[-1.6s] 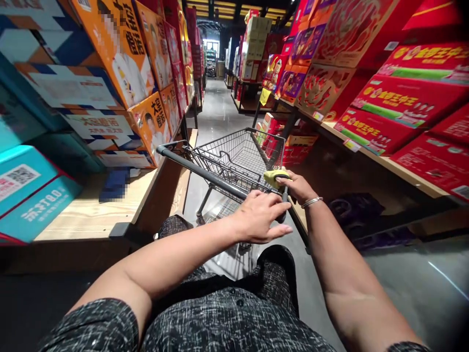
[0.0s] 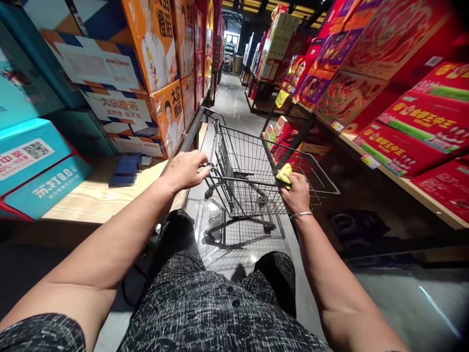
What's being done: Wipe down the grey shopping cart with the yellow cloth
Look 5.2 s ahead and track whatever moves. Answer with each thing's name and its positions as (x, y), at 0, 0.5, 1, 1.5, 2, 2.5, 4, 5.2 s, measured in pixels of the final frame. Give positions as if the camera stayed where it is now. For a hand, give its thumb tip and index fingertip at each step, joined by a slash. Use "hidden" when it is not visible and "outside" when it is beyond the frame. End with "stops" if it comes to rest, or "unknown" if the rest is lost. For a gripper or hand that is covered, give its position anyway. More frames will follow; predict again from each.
grey wire shopping cart: (255, 176) (255, 177) (251, 190) (251, 190) (257, 202) (257, 202) (257, 193) (255, 188)
yellow and black cloth: (284, 175) (247, 179) (235, 176) (237, 164) (240, 168) (240, 162) (245, 136) (267, 160)
left hand: (208, 168)/(206, 164) (208, 159)/(206, 158) (203, 145)/(198, 131) (207, 144)/(207, 125) (232, 168)/(234, 166) (233, 170)/(236, 165) (214, 148)/(212, 130) (219, 149)/(218, 130)
right hand: (279, 184)/(281, 177) (247, 187)/(249, 180) (233, 189)/(234, 179) (237, 168)/(239, 160) (237, 171)/(240, 162) (248, 159)/(240, 159) (242, 143)/(242, 131) (260, 166)/(257, 165)

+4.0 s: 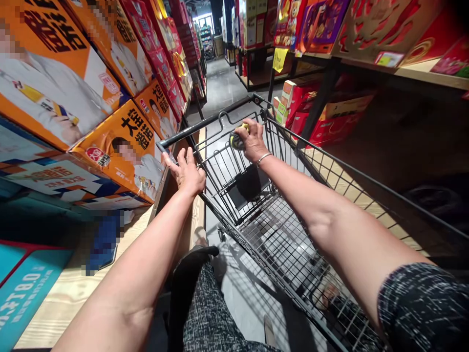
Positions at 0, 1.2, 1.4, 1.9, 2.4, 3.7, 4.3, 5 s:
grey wire shopping cart: (282, 225) (277, 216) (279, 213) (271, 212) (274, 210) (279, 218) (275, 216) (282, 217)
yellow and black cloth: (240, 137) (283, 155) (297, 121) (284, 195) (245, 229) (309, 189) (288, 218) (262, 256)
left hand: (201, 172)/(191, 149) (210, 170)/(200, 145) (210, 169)/(200, 146) (214, 166)/(200, 146) (218, 167)/(199, 146) (213, 169)/(200, 148) (216, 162)/(197, 149) (227, 190)/(227, 182)
right hand: (239, 147)/(233, 132) (276, 166)/(271, 165) (281, 139)/(279, 139) (280, 203)/(275, 194) (248, 235)/(241, 224) (300, 202)/(291, 200) unknown

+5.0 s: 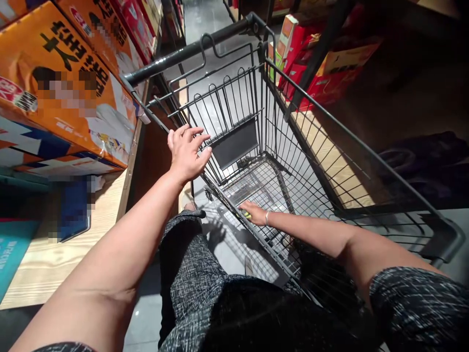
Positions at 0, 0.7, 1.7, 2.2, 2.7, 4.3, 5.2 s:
grey wire shopping cart: (267, 176) (274, 174) (267, 164) (257, 157) (252, 161) (249, 167) (250, 166)
yellow and black cloth: (246, 213) (326, 141) (235, 201) (223, 183) (297, 177) hidden (252, 236)
left hand: (210, 149)/(211, 141) (224, 141)/(227, 143) (221, 145)/(223, 129) (205, 145)/(213, 138) (212, 150)/(216, 146) (206, 161)/(216, 148) (205, 160)/(214, 148)
right hand: (244, 217)/(237, 212) (307, 154)/(302, 154) (221, 193)/(225, 192) (227, 191)/(223, 178) (289, 195)/(284, 196) unknown

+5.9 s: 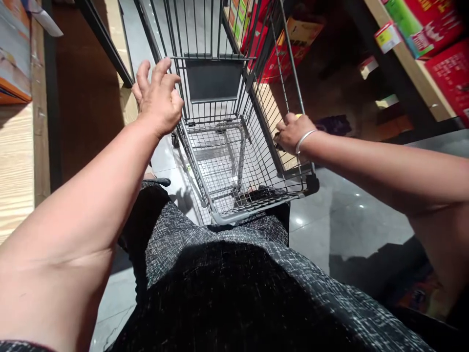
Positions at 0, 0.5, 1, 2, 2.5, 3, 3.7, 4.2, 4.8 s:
grey wire shopping cart: (229, 122) (229, 124) (229, 126) (229, 110) (232, 103) (227, 109) (235, 99) (240, 105) (244, 104)
yellow and black cloth: (289, 127) (255, 183) (251, 182) (240, 180) (280, 129) (265, 141) (233, 167) (272, 158) (297, 154)
left hand: (191, 98)/(185, 87) (201, 103)/(202, 113) (201, 104)/(198, 114) (191, 73)/(190, 81) (207, 55)/(202, 75) (198, 73)/(203, 82) (206, 76)/(206, 92) (226, 89)/(222, 104) (275, 117)/(254, 116)
right hand: (271, 141)/(280, 145) (245, 178)/(245, 180) unknown

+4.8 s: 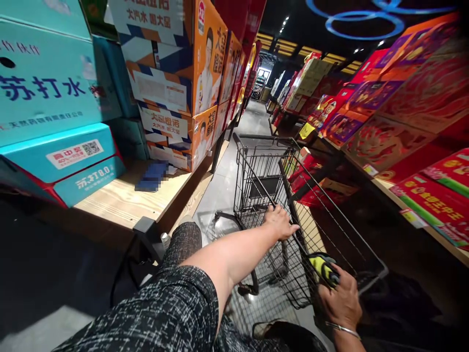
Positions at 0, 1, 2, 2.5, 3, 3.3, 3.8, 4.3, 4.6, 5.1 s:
grey wire shopping cart: (282, 210) (282, 225) (285, 217) (286, 214) (289, 216) (291, 217) (292, 215) (288, 213) (290, 213) (286, 210)
yellow and black cloth: (322, 268) (299, 221) (208, 200) (232, 221) (242, 215) (248, 211) (242, 214) (248, 246) (246, 229) (259, 210)
left hand: (303, 227)/(287, 221) (239, 223)/(234, 214) (189, 180)/(220, 187) (195, 183)/(223, 186) unknown
right hand: (321, 276)/(333, 255) (294, 228)/(300, 215) (194, 223)/(190, 217) (226, 237)/(224, 238) unknown

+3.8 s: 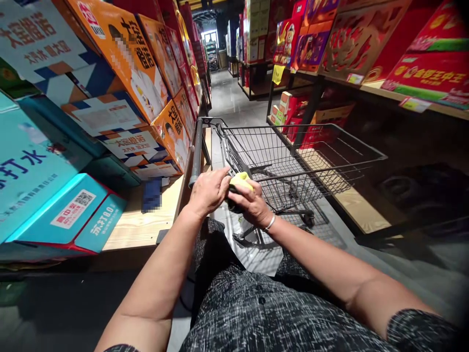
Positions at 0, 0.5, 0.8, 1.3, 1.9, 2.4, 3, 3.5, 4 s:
grey wire shopping cart: (280, 166) (279, 166) (281, 165) (278, 164) (277, 163) (270, 163) (268, 161) stops
yellow and black cloth: (240, 188) (266, 211) (255, 198) (257, 177) (250, 174) (260, 207) (265, 170) (271, 205) (267, 171)
left hand: (226, 178)/(229, 169) (229, 173)/(217, 177) (221, 171)/(221, 171) (235, 181)/(228, 182) (224, 182)/(223, 182) (219, 182)/(219, 181) (244, 186)/(248, 172) (239, 186)/(245, 174) (240, 186)/(245, 175)
right hand: (238, 199)/(228, 194) (262, 219)/(259, 219) (255, 206)/(246, 203) (266, 180)/(254, 171) (248, 186)/(242, 179) (261, 215)/(253, 213) (260, 185)/(254, 180) (271, 212)/(264, 210) (267, 180)/(257, 174)

